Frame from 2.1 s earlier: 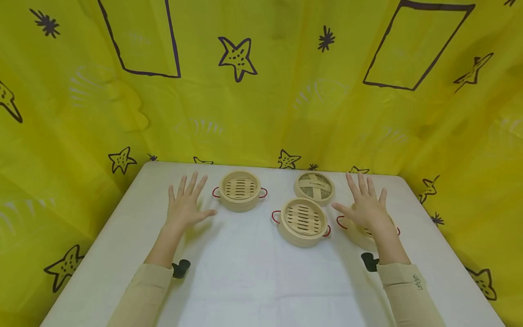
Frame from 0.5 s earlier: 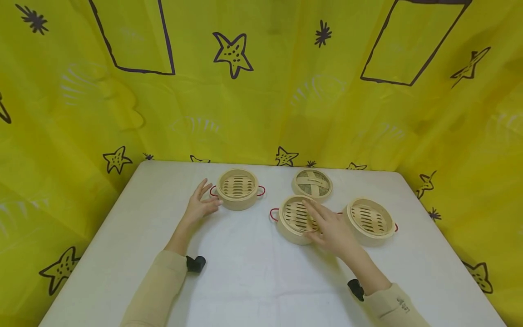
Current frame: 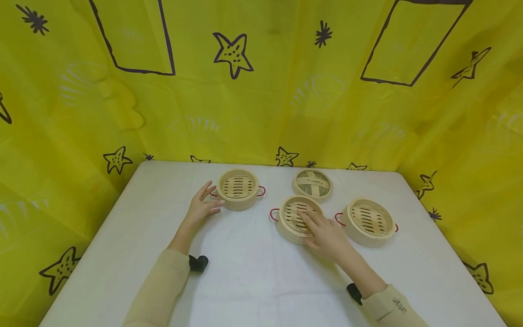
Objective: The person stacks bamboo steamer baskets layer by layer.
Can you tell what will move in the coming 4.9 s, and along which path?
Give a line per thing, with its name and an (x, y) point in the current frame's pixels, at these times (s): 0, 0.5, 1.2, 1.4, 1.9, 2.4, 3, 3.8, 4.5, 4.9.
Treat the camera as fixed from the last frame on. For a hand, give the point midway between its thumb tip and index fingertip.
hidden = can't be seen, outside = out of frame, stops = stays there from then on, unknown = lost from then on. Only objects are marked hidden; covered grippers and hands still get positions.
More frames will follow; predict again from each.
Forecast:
bamboo steamer basket with red handles: (301, 219) (301, 218) (301, 218) (301, 218) (301, 218) (300, 210) (291, 192) (271, 179) (252, 177) (245, 177)
right hand: (305, 226) (304, 234) (303, 236) (304, 236) (304, 235) (304, 225) (293, 206) (274, 193) (256, 190) (248, 189)

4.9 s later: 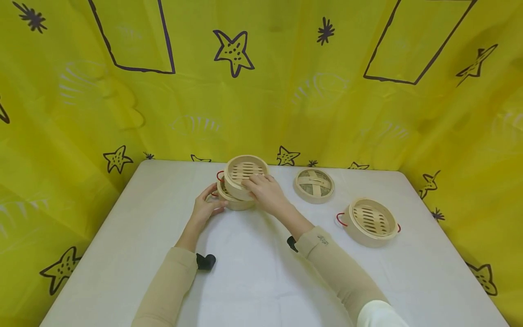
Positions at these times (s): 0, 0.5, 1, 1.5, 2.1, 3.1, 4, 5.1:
right hand: (249, 188) (242, 188) (240, 189) (239, 189) (239, 189) (240, 190) (241, 190) (266, 184)

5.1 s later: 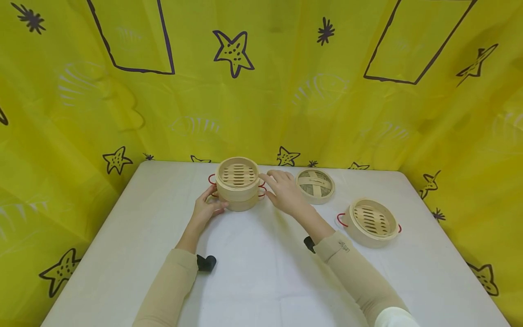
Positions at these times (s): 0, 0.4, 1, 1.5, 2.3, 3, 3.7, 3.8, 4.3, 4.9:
right hand: (266, 185) (280, 189) (300, 198) (318, 206) (342, 215) (357, 225) (368, 230) (369, 231) (369, 234) (371, 238)

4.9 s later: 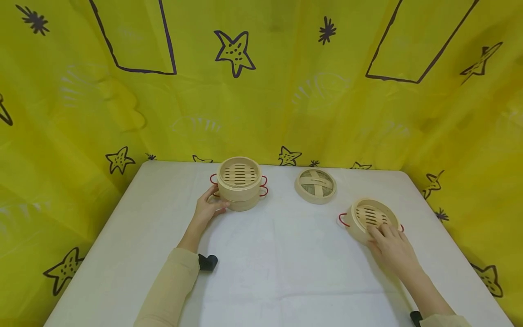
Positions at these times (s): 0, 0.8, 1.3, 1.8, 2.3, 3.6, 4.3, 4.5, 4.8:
bamboo steamer basket with red handles: (374, 222) (374, 222) (367, 215) (362, 205) (353, 195) (319, 178) (301, 174) (297, 172) (290, 169)
right hand: (373, 238) (373, 238) (368, 231) (363, 221) (352, 212) (320, 197) (301, 189) (297, 188) (289, 185)

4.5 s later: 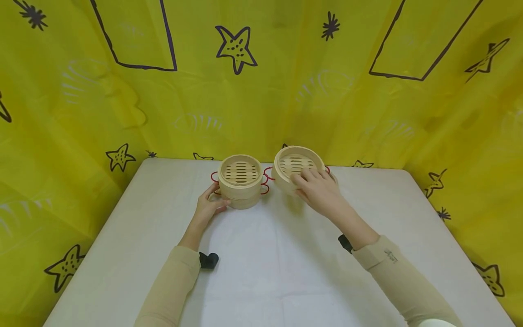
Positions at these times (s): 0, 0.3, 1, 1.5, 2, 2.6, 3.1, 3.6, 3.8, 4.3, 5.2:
bamboo steamer basket with red handles: (299, 171) (292, 168) (272, 164) (259, 163) (248, 163) (242, 162) stops
right hand: (298, 186) (291, 184) (270, 178) (255, 177) (243, 175) (237, 173) (235, 172) (234, 174) (234, 174) (234, 174) (240, 171)

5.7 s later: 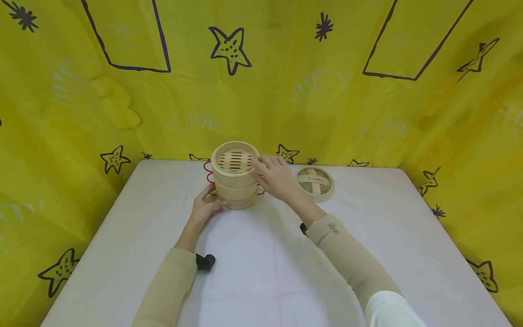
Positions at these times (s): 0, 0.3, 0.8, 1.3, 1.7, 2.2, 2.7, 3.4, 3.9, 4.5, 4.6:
right hand: (255, 168) (268, 168) (288, 171) (303, 171) (310, 173) (316, 175) (319, 178) (319, 179) (321, 179) (317, 177) (317, 177)

